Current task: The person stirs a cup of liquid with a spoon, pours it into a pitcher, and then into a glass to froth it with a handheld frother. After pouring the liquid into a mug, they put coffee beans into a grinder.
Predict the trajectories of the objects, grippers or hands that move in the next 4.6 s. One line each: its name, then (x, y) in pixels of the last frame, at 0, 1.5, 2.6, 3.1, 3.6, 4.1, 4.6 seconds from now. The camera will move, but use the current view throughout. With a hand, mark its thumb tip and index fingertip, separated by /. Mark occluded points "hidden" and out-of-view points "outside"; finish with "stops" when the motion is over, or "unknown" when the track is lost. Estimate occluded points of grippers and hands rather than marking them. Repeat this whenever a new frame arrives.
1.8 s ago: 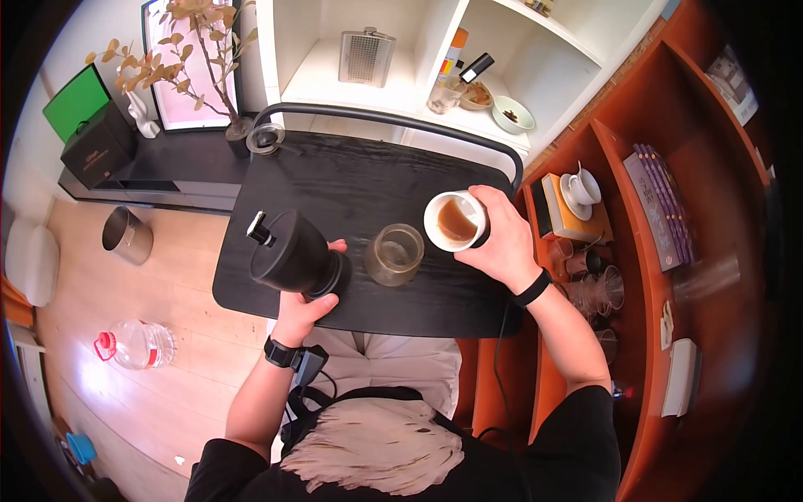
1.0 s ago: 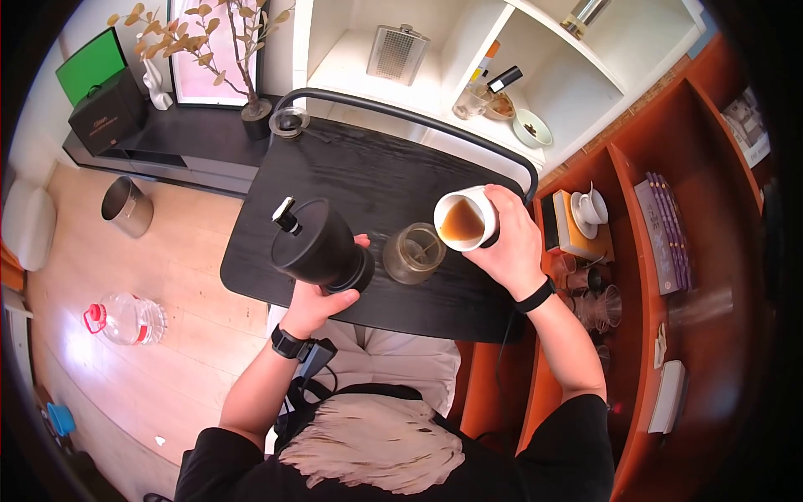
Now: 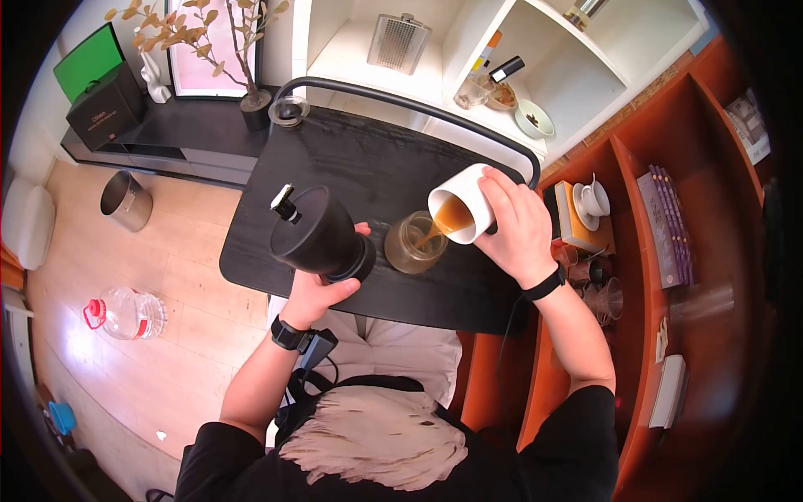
white cup: (462, 205) (464, 211) (457, 206) (462, 192) (498, 164) (490, 171) (475, 144)
right hand: (476, 217)/(483, 180) (477, 208)/(460, 207) (473, 211)/(456, 197) (467, 211)/(474, 171) (486, 175)/(503, 157) (483, 187)/(500, 157) (469, 151)/(489, 128)

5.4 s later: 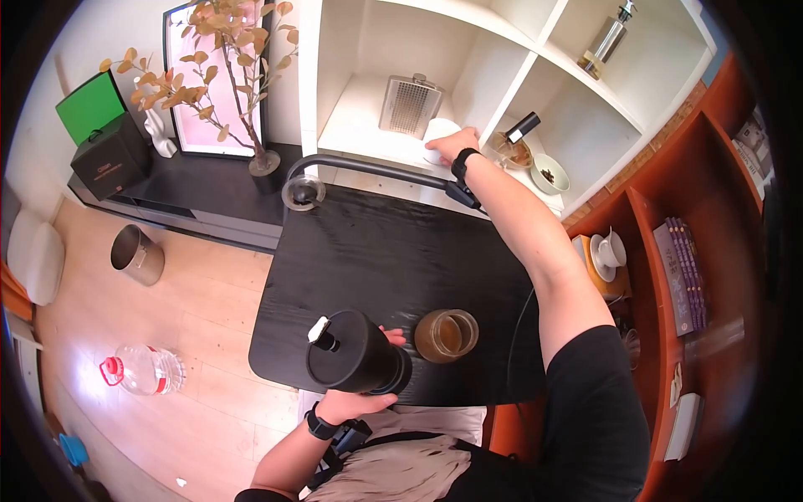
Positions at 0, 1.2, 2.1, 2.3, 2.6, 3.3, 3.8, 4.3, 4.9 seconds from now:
black coffee grinder body: (360, 358) (447, 311) (428, 300) (463, 309) (491, 270) (404, 181) (396, 187) (421, 242) (516, 261)
small glass jar: (445, 336) (445, 336) (439, 337) (458, 344) (477, 315) (408, 233) (400, 240) (422, 292) (492, 308)
round black grinder lid with white tab: (335, 348) (433, 291) (427, 280) (467, 288) (496, 251) (406, 157) (396, 164) (422, 218) (522, 244)
left hand: (396, 399)/(394, 336) (470, 345)/(460, 305) (444, 343)/(424, 310) (473, 350)/(458, 315) (497, 310)/(479, 281) (424, 221)/(397, 192) (416, 229)/(388, 200) (439, 286)/(414, 250) (515, 301)/(496, 264)
right hand: (425, 144)/(461, 137) (501, 365)/(515, 338) (496, 372)/(502, 367) stops

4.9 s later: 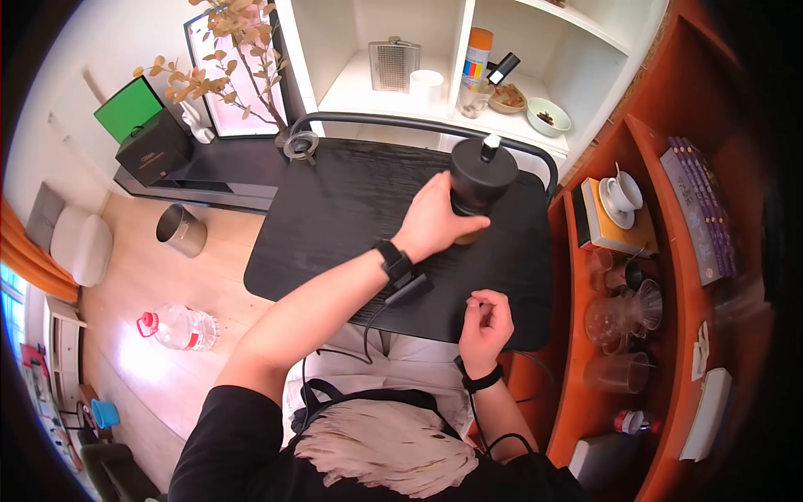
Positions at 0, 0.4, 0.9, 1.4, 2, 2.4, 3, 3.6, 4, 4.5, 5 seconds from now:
black coffee grinder body: (481, 179) (419, 124) (373, 142) (393, 199) (415, 208) (412, 215) stops
small glass jar: (467, 233) (423, 175) (385, 193) (395, 250) (384, 245) stops
round black grinder lid with white tab: (484, 161) (419, 105) (370, 123) (394, 178) (418, 190) (417, 199) (402, 200) (412, 198) stops
left hand: (484, 221)/(462, 185) (435, 159)/(410, 135) (394, 177)/(368, 154) (404, 239)/(383, 204) (404, 262)/(385, 213) stops
right hand: (473, 300)/(475, 295) (473, 301)/(476, 295) (471, 300)/(474, 294) (451, 298)/(460, 284) (402, 252)/(435, 203) (390, 248)/(400, 210) (392, 248)/(437, 163) (391, 240)/(434, 150) (384, 244)/(450, 144) stops

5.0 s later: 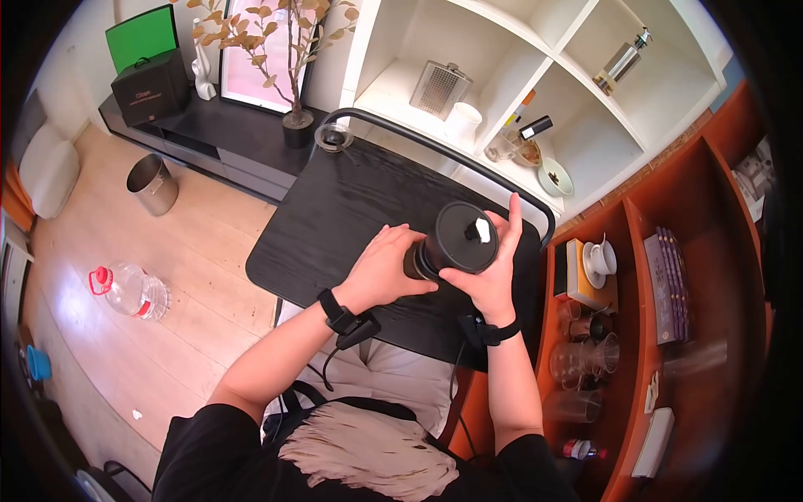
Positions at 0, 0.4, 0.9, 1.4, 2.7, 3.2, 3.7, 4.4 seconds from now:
right hand: (442, 269)/(515, 196) (444, 271)/(516, 198) (441, 277)/(513, 198) (474, 266)/(458, 172) (445, 268)/(440, 191) (450, 252)/(461, 188) (446, 263)/(440, 185) (458, 265)/(450, 193)

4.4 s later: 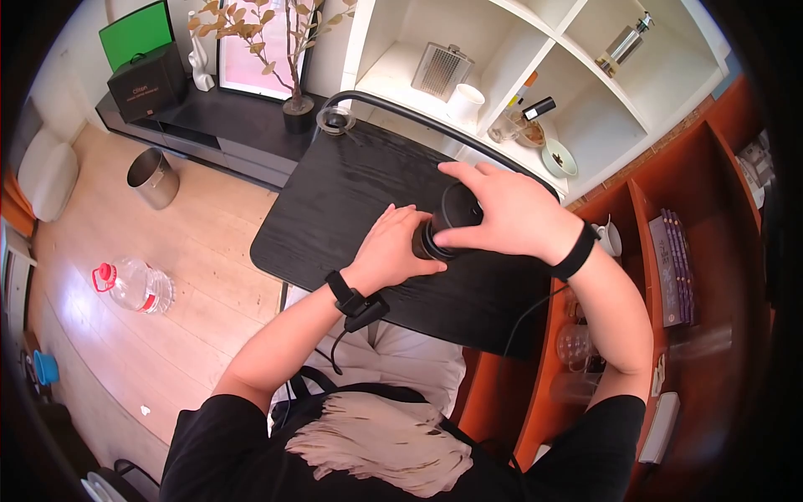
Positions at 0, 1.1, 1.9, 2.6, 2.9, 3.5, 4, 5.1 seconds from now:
small glass jar: (420, 243) (425, 248) (439, 266) (432, 261) (431, 258) (429, 251) stops
round black grinder lid with white tab: (463, 207) (465, 212) (476, 206) (538, 264) (520, 274) (513, 276) (526, 274) (526, 274)
left hand: (438, 266)/(425, 218) (441, 268)/(432, 218) (462, 257)/(457, 215) (458, 248)/(449, 213) (445, 260)/(444, 200) (444, 260)/(440, 209) (354, 142)/(349, 129) (320, 123)/(319, 133)
right hand: (466, 243)/(456, 170) (459, 245)/(469, 190) (460, 236)/(469, 176) (519, 280)/(537, 244) (502, 290)/(524, 256) (498, 289)/(520, 257) (464, 298)/(484, 267) (453, 304)/(465, 282)

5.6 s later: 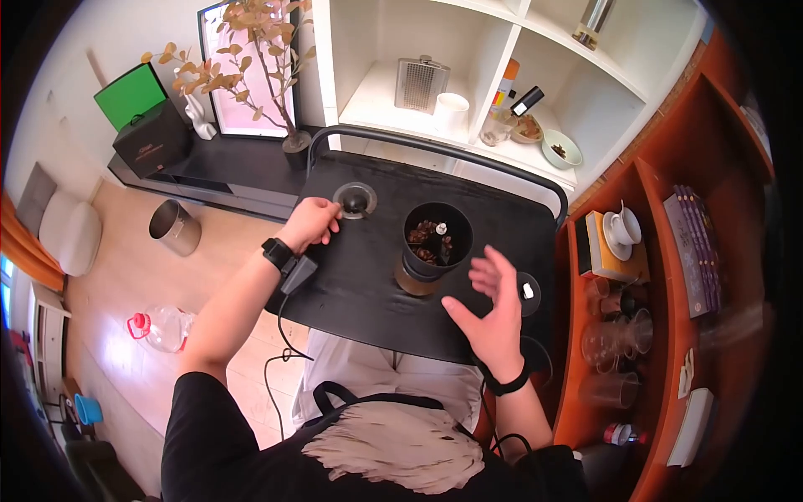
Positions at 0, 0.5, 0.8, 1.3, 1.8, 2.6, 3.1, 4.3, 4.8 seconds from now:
black coffee grinder body: (435, 242) (436, 240) (445, 263) (447, 266) (451, 263) (448, 271) (443, 272) (421, 273) (416, 276)
small glass jar: (417, 276) (407, 278) hidden hidden hidden (420, 300) hidden hidden hidden
left hand: (338, 205)/(338, 219) (426, 295)/(401, 254) (433, 296)/(415, 261) (436, 294)/(418, 263) (438, 304)/(414, 262) (438, 316)/(418, 270) (434, 315)/(419, 274) (433, 316)/(424, 253) (435, 320)/(416, 248)
right hand: (445, 300)/(489, 249) (408, 255)/(470, 178) (415, 285)/(472, 200) (424, 288)/(449, 218) (411, 297)/(475, 208) (440, 315)/(494, 225) (420, 302)/(494, 229) (425, 326)/(461, 250) (421, 323)/(459, 250)

